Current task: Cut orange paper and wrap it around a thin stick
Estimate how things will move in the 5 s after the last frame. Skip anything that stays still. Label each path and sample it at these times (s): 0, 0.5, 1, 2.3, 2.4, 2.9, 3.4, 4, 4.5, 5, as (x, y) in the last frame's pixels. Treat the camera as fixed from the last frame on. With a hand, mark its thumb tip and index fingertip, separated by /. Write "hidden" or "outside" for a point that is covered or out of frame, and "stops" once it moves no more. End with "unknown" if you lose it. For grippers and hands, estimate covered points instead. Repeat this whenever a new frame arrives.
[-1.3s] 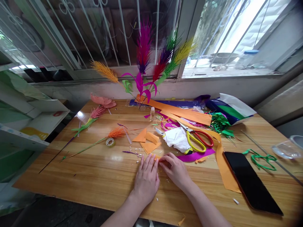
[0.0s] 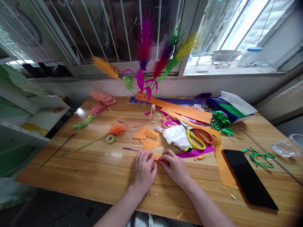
small orange paper piece rolled into a thin spike: (158, 158) (157, 158) (160, 158) (161, 157) (161, 157) (161, 155) (160, 154) (158, 153) (161, 167) (159, 170)
left hand: (154, 164)/(158, 159) (154, 162)/(157, 160) (157, 168)/(160, 156) (158, 169)/(160, 154) (159, 169)/(160, 154) (156, 168)/(161, 153) (156, 168)/(161, 152) (156, 163)/(154, 149) (161, 157)/(162, 158) (158, 160)/(165, 160)
right hand: (162, 160)/(160, 161) (161, 160)/(160, 160) (161, 160)/(160, 158) (162, 158)/(161, 157) (162, 158)/(162, 156) (163, 156)/(161, 157) (164, 155)/(162, 155) (164, 155)/(162, 156) (160, 164)/(157, 163) (160, 165)/(157, 166)

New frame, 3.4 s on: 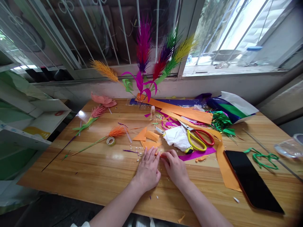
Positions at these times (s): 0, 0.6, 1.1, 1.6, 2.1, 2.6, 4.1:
small orange paper piece rolled into a thin spike: (160, 156) (158, 155) (161, 169) (159, 172) (155, 171) (153, 171) (152, 172)
left hand: (157, 170)/(161, 153) (157, 165)/(154, 151) (161, 159)/(162, 160) (158, 162)/(165, 162) (155, 160)/(160, 161) (154, 158)/(159, 159) (152, 157)/(154, 159)
right hand: (164, 157)/(163, 157) (164, 157)/(162, 158) (160, 167)/(157, 165) (160, 168)/(157, 168) (154, 167)/(151, 170) (151, 168)/(148, 175) (152, 172)/(149, 180)

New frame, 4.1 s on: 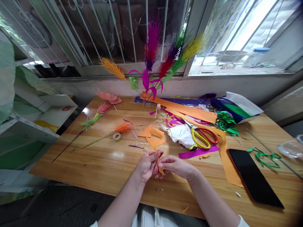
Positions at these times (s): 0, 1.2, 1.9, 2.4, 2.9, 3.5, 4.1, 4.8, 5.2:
small orange paper piece rolled into a thin spike: (159, 165) (159, 165) (159, 163) (158, 162) (161, 160) (161, 157) (160, 157) (156, 162) (152, 156)
left hand: (159, 152)/(160, 154) (157, 151)/(160, 151) (156, 150)/(158, 149) (158, 151)/(157, 151) (158, 151)/(161, 149) (158, 149)/(163, 148) (155, 147)/(159, 146) (154, 147)/(153, 148) (149, 145)/(148, 146)
right hand: (160, 165)/(156, 173) (159, 164)/(155, 171) (159, 165)/(154, 171) (160, 167)/(155, 174) (164, 165)/(159, 173) (166, 165)/(160, 173) (164, 165)/(160, 173) (159, 167)/(156, 173) (157, 167)/(160, 165)

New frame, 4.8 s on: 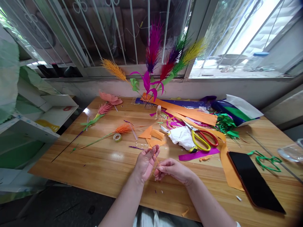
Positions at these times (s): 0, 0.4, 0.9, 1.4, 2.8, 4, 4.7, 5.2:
small orange paper piece rolled into a thin spike: (156, 163) (152, 157) (154, 157) (155, 158) (158, 160) (156, 163) stops
right hand: (160, 168)/(156, 175) (157, 169)/(160, 166) (153, 160)/(159, 163) (155, 162)/(158, 166) (156, 165)/(159, 170) (154, 163)/(155, 165) (155, 165)/(161, 166) (155, 167)/(161, 168)

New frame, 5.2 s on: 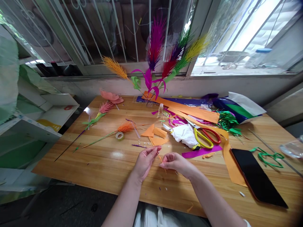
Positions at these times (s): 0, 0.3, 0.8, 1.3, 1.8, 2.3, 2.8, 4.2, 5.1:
small orange paper piece rolled into a thin spike: (161, 161) (160, 162) (162, 163) (162, 162) (160, 161) (160, 158) (158, 158) (156, 135) (153, 136)
scissors with yellow and red handles: (203, 134) (203, 134) (203, 134) (203, 134) (203, 134) (203, 134) (203, 134) (209, 130) (185, 164)
left hand: (156, 150)/(158, 148) (157, 150)/(156, 149) (161, 154)/(159, 156) (160, 154)/(162, 153) (161, 152)/(158, 153) (158, 148)/(157, 148) (158, 147)/(156, 148) (149, 131)/(152, 133) (145, 131)/(148, 133)
right hand: (160, 165)/(165, 165) (160, 167)/(164, 167) (159, 168)/(165, 167) (161, 166)/(165, 166) (159, 167)/(164, 166) (162, 168)/(161, 163) (160, 163)/(167, 165) (205, 136)/(206, 136) (181, 176)/(178, 169)

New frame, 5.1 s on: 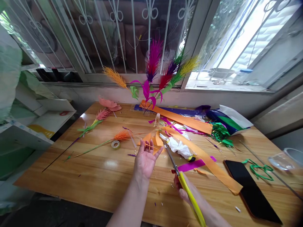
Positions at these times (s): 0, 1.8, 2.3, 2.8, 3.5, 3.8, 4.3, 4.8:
small orange paper piece rolled into a thin spike: (149, 146) (150, 149) (149, 148) (146, 151) (152, 155) (149, 159) (151, 165) (147, 174)
scissors with yellow and red handles: (180, 177) hidden hidden hidden (199, 144) stops
left hand: (142, 141)/(145, 143) (144, 144)/(145, 145) (143, 143)/(144, 144) (140, 146)/(142, 147) (147, 148)/(147, 150) (145, 151)/(145, 152) (147, 157)/(148, 159) (142, 163)/(142, 164)

